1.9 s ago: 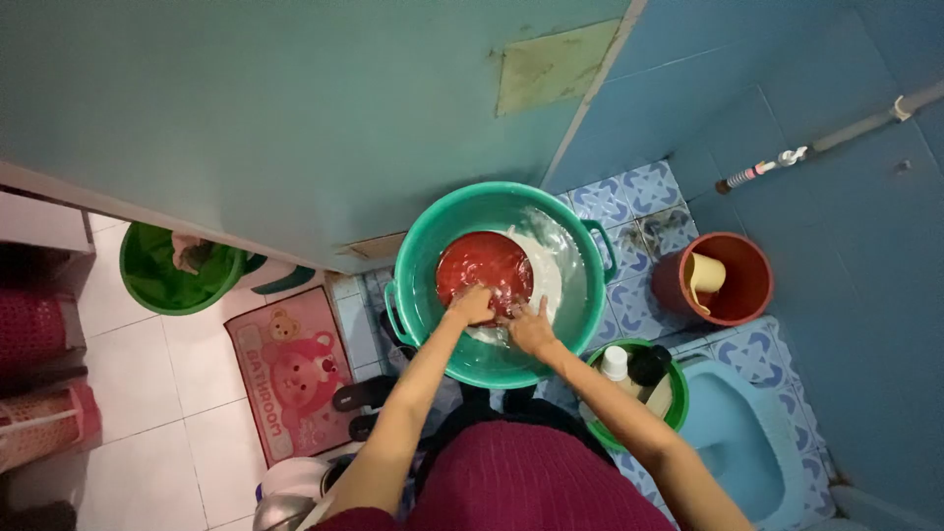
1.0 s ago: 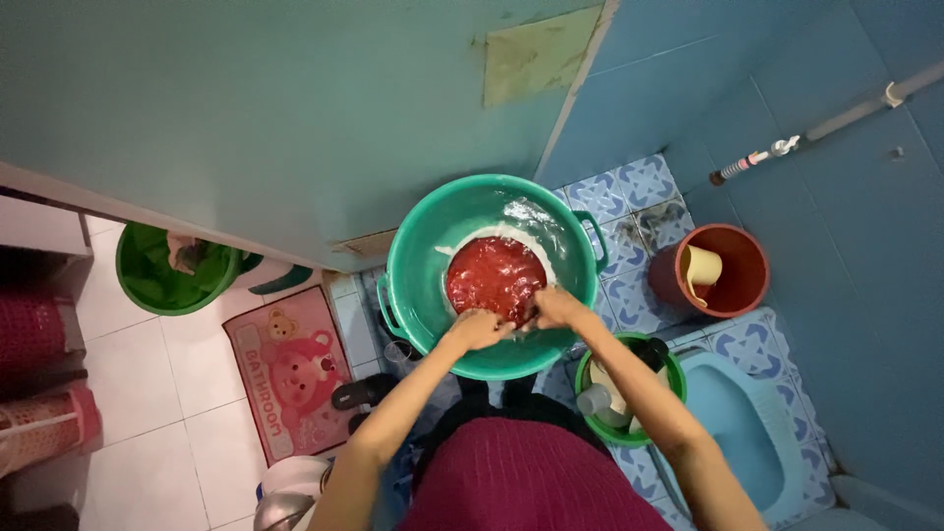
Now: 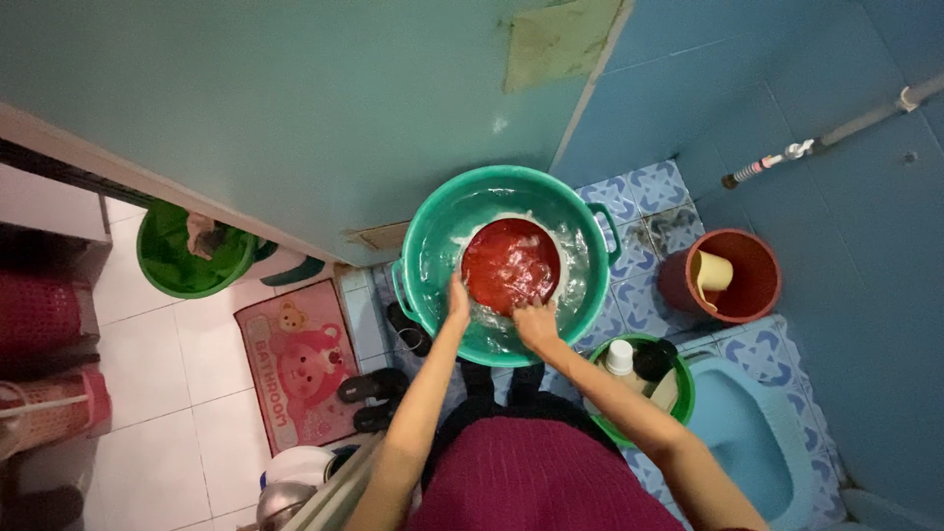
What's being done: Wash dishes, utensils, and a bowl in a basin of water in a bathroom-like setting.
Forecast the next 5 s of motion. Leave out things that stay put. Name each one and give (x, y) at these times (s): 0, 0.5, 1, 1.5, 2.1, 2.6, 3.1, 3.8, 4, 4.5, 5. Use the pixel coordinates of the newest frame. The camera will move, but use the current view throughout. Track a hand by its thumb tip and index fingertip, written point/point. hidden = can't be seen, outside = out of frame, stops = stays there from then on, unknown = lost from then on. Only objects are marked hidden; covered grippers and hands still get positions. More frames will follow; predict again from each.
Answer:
black bowl with red inside: (510, 267) (506, 258) (498, 265) (489, 266) (492, 245) (482, 256) (465, 258) (482, 248) (495, 235) (500, 239) (473, 242)
left hand: (455, 257)/(463, 260) (461, 263)/(466, 258) (433, 257)/(444, 252) (446, 254)/(443, 252) (449, 242)/(455, 233) (431, 252)/(435, 247) (418, 257)/(421, 252) (434, 241)/(434, 236) (474, 230)/(482, 227) (466, 259)/(464, 255) (463, 258)/(424, 245)
right hand: (519, 313)/(517, 315) (522, 320)/(513, 298) (553, 271)/(552, 262) (547, 263)/(543, 270) (458, 248)/(447, 230) (537, 238)/(543, 247) (480, 255)/(471, 241) (480, 320)/(491, 248) (489, 298)/(526, 229) (554, 260)/(538, 244) (523, 230)/(509, 237)

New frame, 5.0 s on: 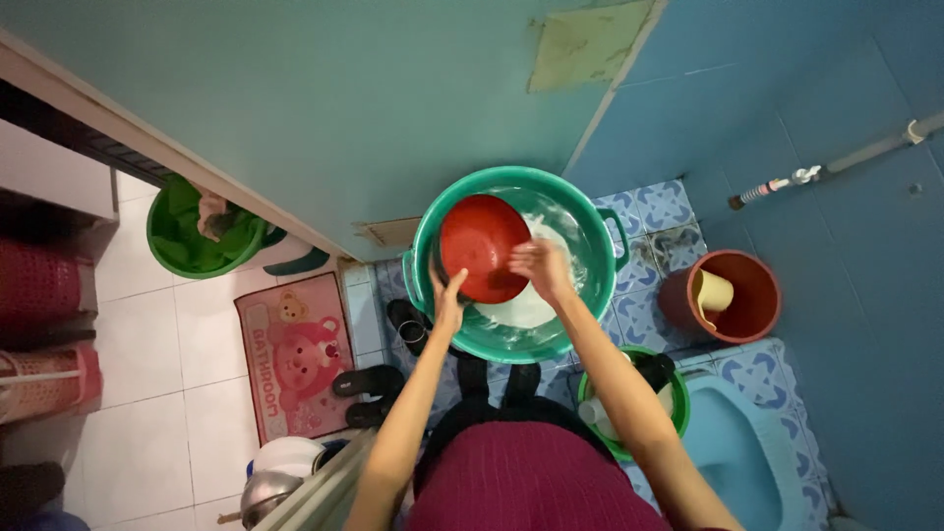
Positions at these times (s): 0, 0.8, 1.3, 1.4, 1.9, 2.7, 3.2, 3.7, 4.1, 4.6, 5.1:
black bowl with red inside: (482, 248) (475, 253) (518, 248) (527, 257) (555, 257) (688, 450) (671, 439) (666, 435) stops
left hand: (472, 263)/(433, 248) (424, 232)/(439, 249) (499, 244)/(460, 239) (518, 247)/(475, 238) (565, 288)/(523, 230) (694, 447)/(685, 417) (679, 432)/(669, 408) (674, 431)/(660, 409) (679, 406)/(678, 381) (545, 327)/(539, 308) (494, 307)/(483, 292)
right hand: (531, 240)/(517, 246) (488, 293)/(497, 290) (580, 259)/(548, 258) (587, 272)/(554, 269) (584, 302)/(608, 280) (726, 470)/(686, 459) (703, 453)/(663, 449) (688, 444)/(668, 443) (691, 391)/(680, 382) (570, 310)/(565, 297) (513, 298)/(517, 294)

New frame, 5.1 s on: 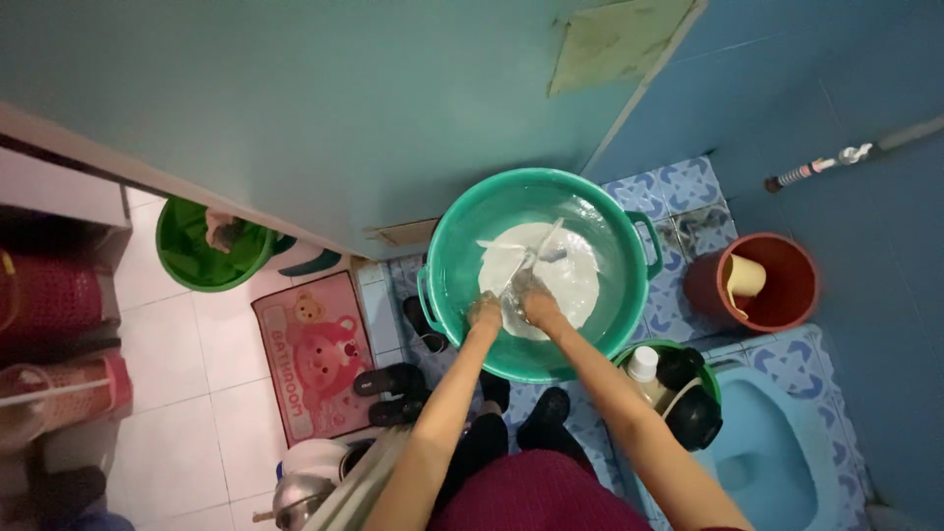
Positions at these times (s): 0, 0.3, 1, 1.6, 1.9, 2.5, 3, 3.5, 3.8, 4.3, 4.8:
bunch of metal spoons and forks: (525, 268) (525, 275) (499, 290) (508, 287) (494, 294) (493, 280) (485, 290) (497, 277) (498, 279) (498, 270) (507, 269)
left hand: (498, 308)/(487, 292) (514, 314)/(504, 300) (493, 300)/(494, 297) (480, 296)/(493, 322) (501, 279)/(507, 293) (494, 261)/(499, 272) (491, 283)/(489, 271) (514, 284)/(499, 272) (495, 271)/(502, 280) (506, 278)/(514, 281) (506, 260)/(514, 264)
right hand: (517, 300)/(521, 294) (530, 294)/(534, 296) (503, 297)/(504, 291) (496, 287)/(511, 282) (489, 310)/(499, 306) (513, 290)/(516, 288) (540, 275)/(548, 264) (515, 286)/(517, 274) (509, 261)/(512, 287) (501, 261)/(504, 265) (512, 284)/(514, 282)

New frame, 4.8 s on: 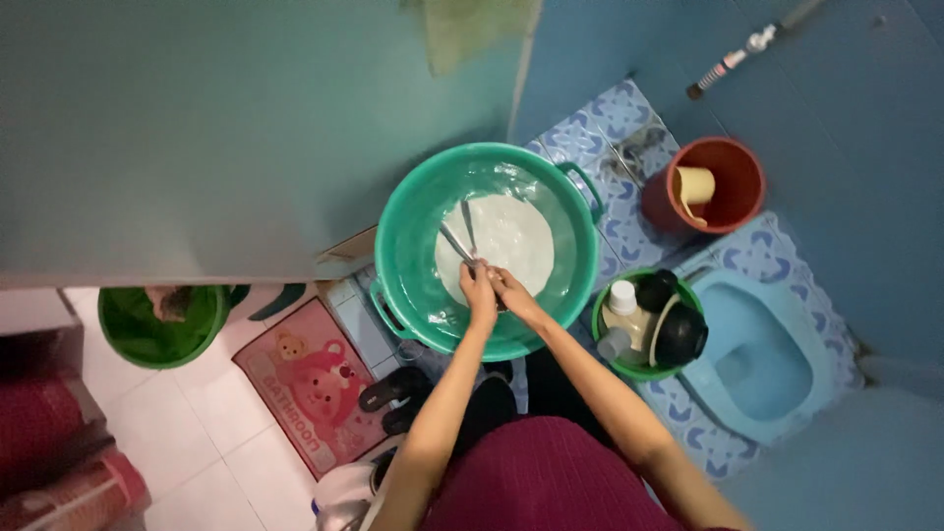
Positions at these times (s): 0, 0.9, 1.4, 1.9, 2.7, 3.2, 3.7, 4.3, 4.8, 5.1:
white plate: (494, 252) (494, 252) (494, 252) (494, 252) (494, 252) (494, 252) (494, 252) (494, 252) (494, 252) (503, 274)
bunch of metal spoons and forks: (474, 258) (558, 273) (664, 320) (633, 357) (629, 345) (631, 342) (639, 333) (626, 331) stops
left hand: (470, 250)/(479, 252) (579, 295)/(562, 266) (684, 340)/(663, 307) (644, 351)/(624, 331) (624, 349)/(603, 335) (640, 354)/(620, 338) (644, 353)/(628, 337) (548, 314)/(549, 296) (476, 278)/(436, 274) (468, 287)/(461, 290)
right hand: (483, 271)/(485, 267) (587, 293)/(576, 288) (668, 337)/(667, 333) (640, 376)/(641, 380) (635, 350)/(640, 358) (633, 346)/(648, 347) (648, 351)/(654, 342) (594, 274)/(587, 269) (516, 303)/(528, 282) (475, 324)/(480, 300)

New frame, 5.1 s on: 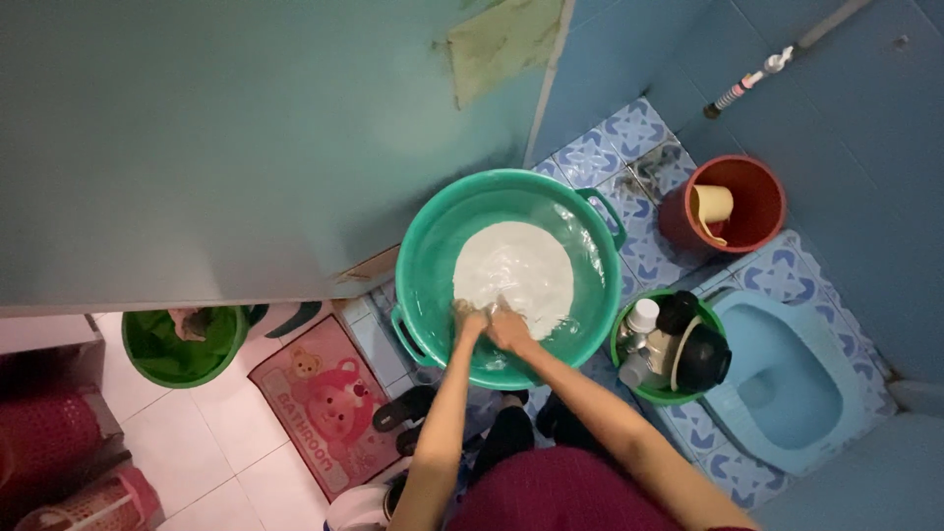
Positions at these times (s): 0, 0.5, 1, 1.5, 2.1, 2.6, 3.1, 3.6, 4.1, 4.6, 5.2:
white plate: (512, 280) (488, 301) (495, 293) (503, 271) (514, 272) (502, 265) (520, 264) (465, 281) (466, 269) (473, 264) (471, 242)
left hand: (478, 292)/(470, 295) (445, 304)/(442, 295) (440, 296)/(439, 298) (550, 301)/(546, 270) (516, 269)/(491, 245) (538, 272)/(546, 242) (479, 248)/(453, 231) (435, 265)/(430, 260) (452, 287)/(440, 273) (451, 272)/(455, 262) (400, 264)/(416, 264)
right hand: (485, 329)/(489, 306) (512, 294)/(511, 292) (540, 287)/(542, 301) (545, 280)/(555, 277) (560, 280)/(560, 278) (545, 276)/(545, 276) (556, 275)/(554, 270) (512, 314)/(481, 294) (534, 252)/(528, 258) (442, 249)/(430, 230) (534, 225)/(532, 228)

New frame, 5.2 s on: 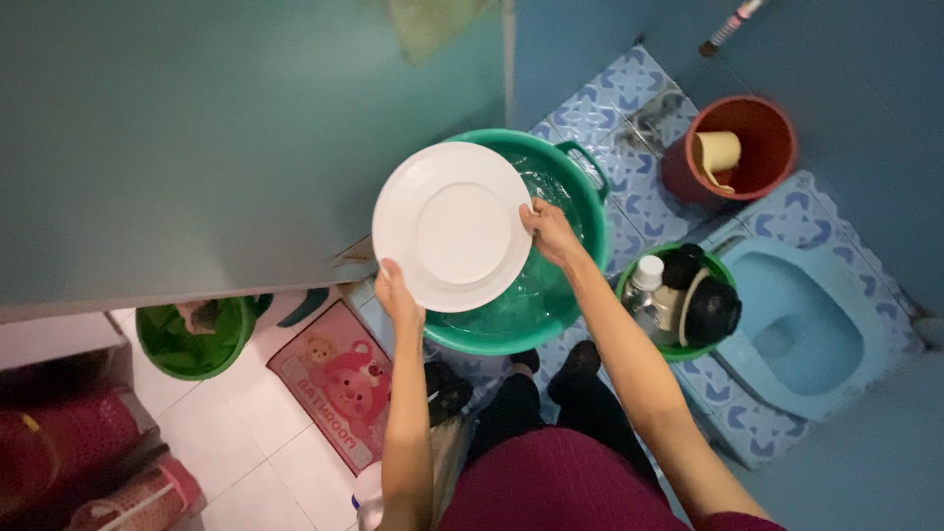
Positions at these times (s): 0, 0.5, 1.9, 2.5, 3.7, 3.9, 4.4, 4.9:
black bowl with red inside: (712, 311) (712, 311) (741, 308) (728, 305) (723, 312) (701, 283) (750, 301) (747, 327)
white plate: (453, 226) (610, 218) (867, 319) (835, 332) (829, 321) (829, 310) (867, 291) (867, 291)
left hand: (381, 255)/(398, 253) (461, 251)/(474, 239) (743, 332)/(719, 301) (743, 325)/(706, 296) (726, 300)/(689, 302) (693, 265)/(673, 271) (738, 276)/(713, 283) (740, 329)/(717, 328)
right hand: (520, 201)/(519, 204) (603, 227)/(604, 233) (729, 391)/(724, 387) (702, 394)/(698, 394) (702, 386)/(698, 387) (697, 374)/(693, 375) (731, 361)/(721, 362) (786, 335)/(778, 344)

